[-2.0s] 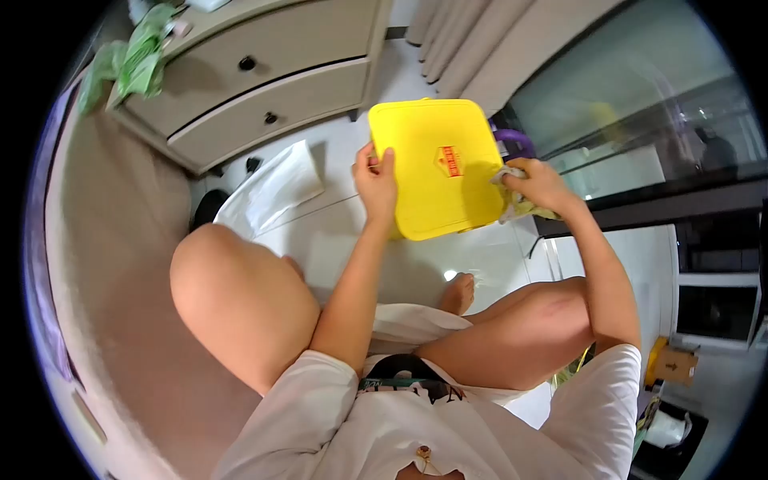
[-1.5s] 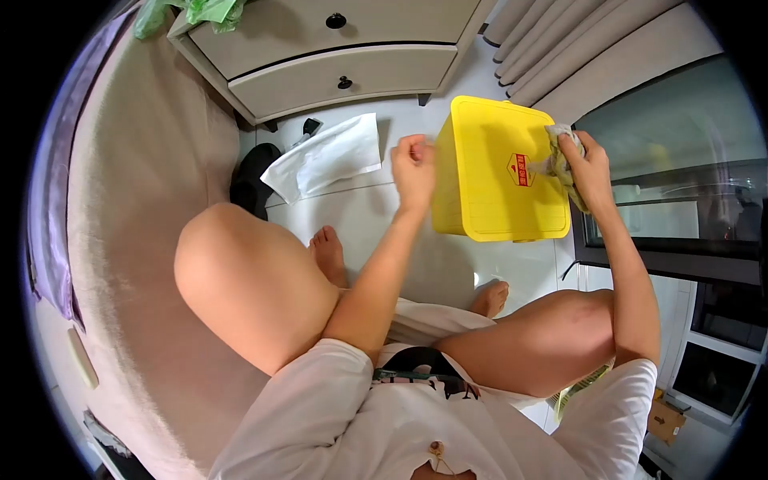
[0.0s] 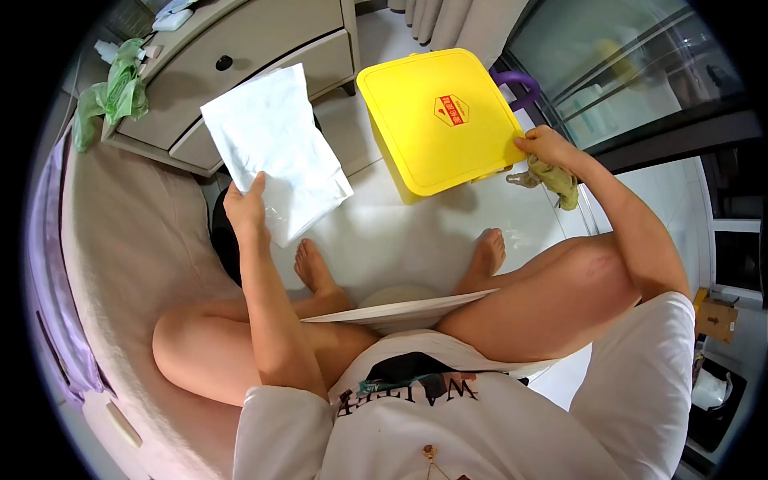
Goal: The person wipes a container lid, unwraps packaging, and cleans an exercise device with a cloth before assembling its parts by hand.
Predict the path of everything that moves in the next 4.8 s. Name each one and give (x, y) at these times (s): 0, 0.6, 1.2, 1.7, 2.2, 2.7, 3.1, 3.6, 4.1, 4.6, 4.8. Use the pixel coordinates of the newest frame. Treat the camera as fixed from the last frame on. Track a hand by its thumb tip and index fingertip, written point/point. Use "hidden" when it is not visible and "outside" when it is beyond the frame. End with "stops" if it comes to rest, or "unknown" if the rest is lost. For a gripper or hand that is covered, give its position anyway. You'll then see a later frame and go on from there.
yellow plastic lid with red label: (440, 120) (446, 167) stops
green cleaning cloth: (550, 179) (545, 150) stops
white plastic packaging bag: (277, 150) (307, 115) (384, 106) (419, 106) (446, 110) (459, 113) (465, 130) (445, 140) (428, 69) (398, 77) (398, 70)
black plastic bag: hidden (375, 50) (455, 56) (486, 45) (509, 54) (516, 64) (522, 90) (545, 154) (530, 132) (494, 134) (495, 134)
left hand: (260, 174)/(256, 169) (272, 132)/(284, 121) (354, 123)/(358, 114) (373, 109)/(337, 95) (429, 135)/(388, 88) (416, 138)/(402, 123) (415, 137)/(409, 129) (419, 148)/(405, 116) (337, 99)/(360, 86) (385, 107)/(379, 95) (388, 105)/(381, 87)
right hand: (514, 141)/(525, 152) (475, 75)/(481, 64) (459, 69)/(449, 70) (476, 86)/(473, 68) (499, 91)/(502, 63) (510, 95)/(534, 29) (507, 109)/(519, 29) (498, 121)/(493, 102) (492, 89)/(483, 72) (461, 94)/(459, 75) (457, 90)/(457, 72)

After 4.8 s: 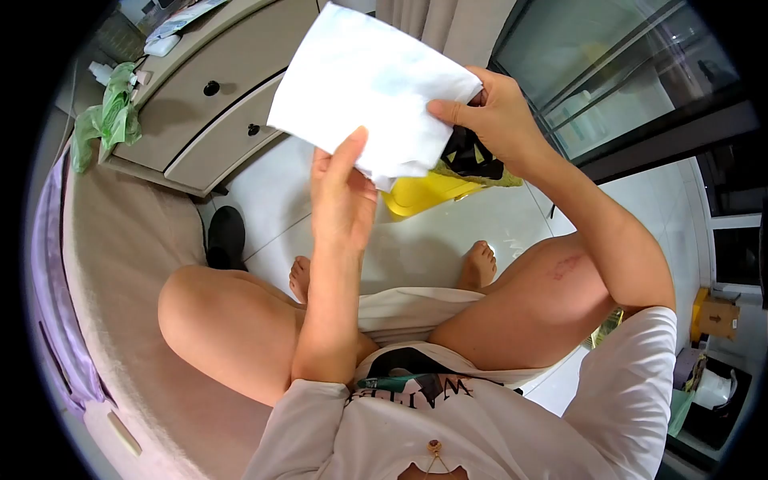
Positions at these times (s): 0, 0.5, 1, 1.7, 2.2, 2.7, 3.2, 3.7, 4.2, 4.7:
yellow plastic lid with red label: (420, 188) (420, 188) (420, 188) (420, 188) (420, 188) (420, 188) (418, 140) (418, 140) (417, 130) (410, 76)
green cleaning cloth: (492, 176) (492, 176) hidden hidden (450, 140) (451, 148) (436, 163) (434, 172) (428, 154) (467, 90)
white plastic packaging bag: (372, 94) (317, 101) (452, 157) (451, 175) (257, 145) (258, 146) (255, 148) (254, 151) (252, 153) (374, 118)
black plastic bag: (470, 152) (435, 123) hidden hidden (319, 129) (311, 127) (306, 130) (303, 133) (301, 137) (416, 147)
left hand: (358, 131)/(355, 112) (337, 136)/(318, 117) (406, 164)/(388, 149) (417, 172)/(415, 147) (315, 141)/(279, 132) (302, 141)/(285, 129) (296, 143)/(286, 135) (294, 146)/(282, 138) (292, 150)/(279, 141) (394, 156)/(374, 136)
right hand: (428, 111)/(430, 91) (428, 132)/(418, 109) (470, 62)/(421, 92) (475, 81)/(408, 109) (441, 156)/(447, 95) (456, 166)/(432, 150) (436, 205)/(408, 170) (447, 203)/(414, 183) (450, 181)/(418, 158) (466, 115)/(447, 70)

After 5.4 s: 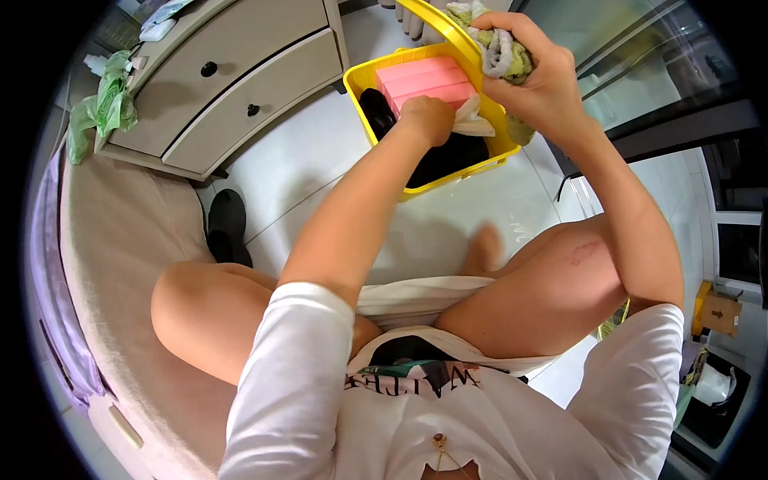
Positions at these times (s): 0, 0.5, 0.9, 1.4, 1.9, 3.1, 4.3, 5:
yellow plastic lid with red label: (450, 32) (409, 50) (426, 93) (427, 111) (421, 115) (434, 116) stops
green cleaning cloth: (502, 58) (467, 80) (433, 125) (434, 156) (452, 92) (451, 122) stops
purple thigh exerciser: (511, 78) (511, 78) (511, 78) (511, 78) (511, 78) (511, 78) (503, 77) (488, 87)
left hand: (441, 124)/(442, 122) (448, 131)/(441, 113) (432, 158)/(424, 112) (382, 136)/(372, 143) (378, 135)/(356, 130) (386, 80)/(366, 58) (396, 56)/(377, 67) (394, 47)/(380, 65)
right hand: (488, 72)/(477, 26) (474, 118)/(457, 69) (454, 157)/(425, 123) (443, 187)/(410, 167) (468, 124)/(446, 68) (469, 82)/(481, 78) (514, 97)/(518, 81) (511, 85)/(513, 69)

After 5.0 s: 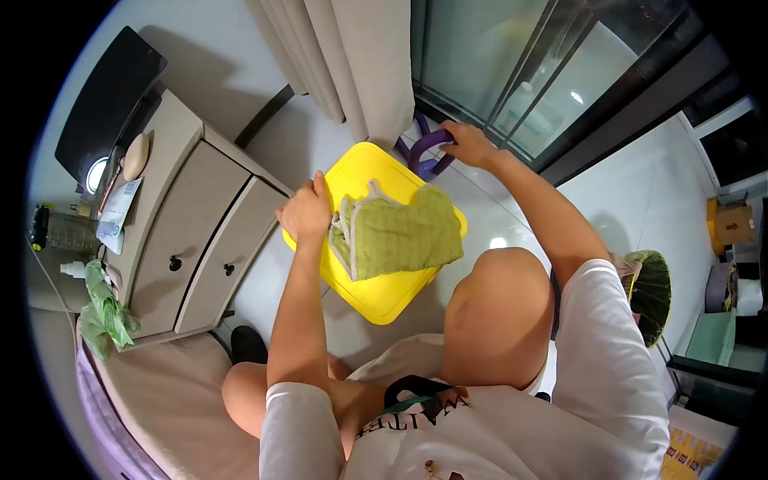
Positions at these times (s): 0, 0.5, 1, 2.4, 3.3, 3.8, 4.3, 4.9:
green cleaning cloth: (395, 233) (395, 233) (395, 233) (420, 158) (312, 144) (309, 100) (366, 66) (398, 54)
purple thigh exerciser: (426, 150) (469, 132) (432, 61) (232, 135) (292, 97) (308, 110) (355, 111) (378, 110)
left hand: (317, 175)/(314, 190) (317, 175)/(313, 188) (378, 133)/(351, 88) (219, 190)/(191, 173) (297, 196)/(270, 165) (310, 194)/(286, 175) (335, 226)/(267, 161) (379, 234)/(271, 146)
right hand: (443, 148)/(440, 127) (485, 84)/(491, 80) outside (437, 126)/(407, 133) (302, 103)/(293, 115) (312, 26)/(300, 41) outside/(340, 8) outside/(382, 5)

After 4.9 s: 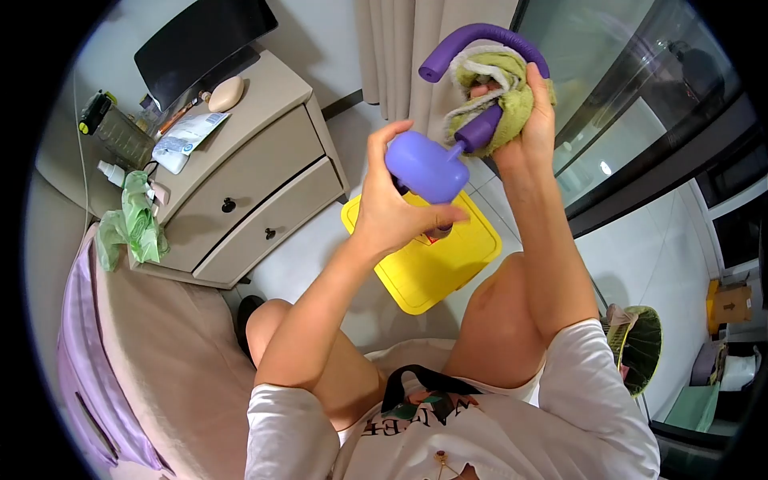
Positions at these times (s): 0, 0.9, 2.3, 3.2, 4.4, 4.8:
green cleaning cloth: (498, 96) (504, 111) (519, 117) (447, 194) (449, 198) (444, 189)
purple thigh exerciser: (468, 132) (438, 134) (424, 120) (376, 147) (366, 133) (396, 145)
left hand: (466, 214)/(412, 125) (400, 204)/(368, 124) (335, 111)/(350, 116) (361, 124)/(354, 134) (342, 98)/(339, 100) (404, 136)/(394, 121)
right hand: (537, 67)/(500, 59) (509, 74)/(493, 75) (552, 87)/(527, 76) (461, 152)/(460, 145) (425, 191)/(426, 184) (430, 160)/(431, 158)

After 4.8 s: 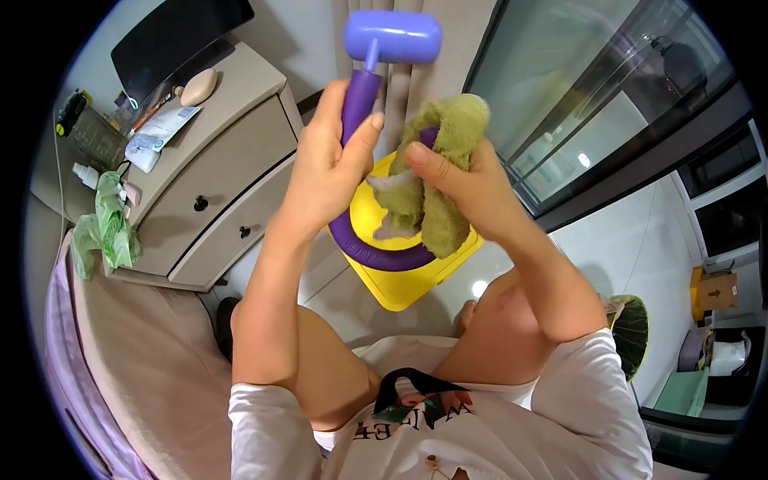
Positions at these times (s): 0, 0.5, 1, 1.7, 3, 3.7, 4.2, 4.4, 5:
green cleaning cloth: (432, 170) (437, 173) (431, 164) (473, 119) (464, 111) (460, 123) (464, 140) (471, 132) (473, 122)
purple thigh exerciser: (374, 132) (338, 114) (355, 119) (376, 93) (397, 127) (404, 135) (419, 145) (411, 132) (406, 137)
left hand: (383, 121)/(372, 107) (313, 76)/(310, 72) (354, 94)/(348, 80) (378, 125)/(360, 109) (383, 110)/(388, 124) (426, 140)/(395, 132) (429, 158)/(405, 139) (389, 120)/(391, 123) (401, 114)/(394, 142)
right hand: (412, 145)/(411, 144) (401, 162)/(401, 168) (405, 150)/(408, 142) (537, 96)/(467, 80) (478, 107)/(442, 99) (460, 105)/(429, 106) (475, 99)/(444, 105) (504, 98)/(451, 92) (473, 102)/(436, 102)

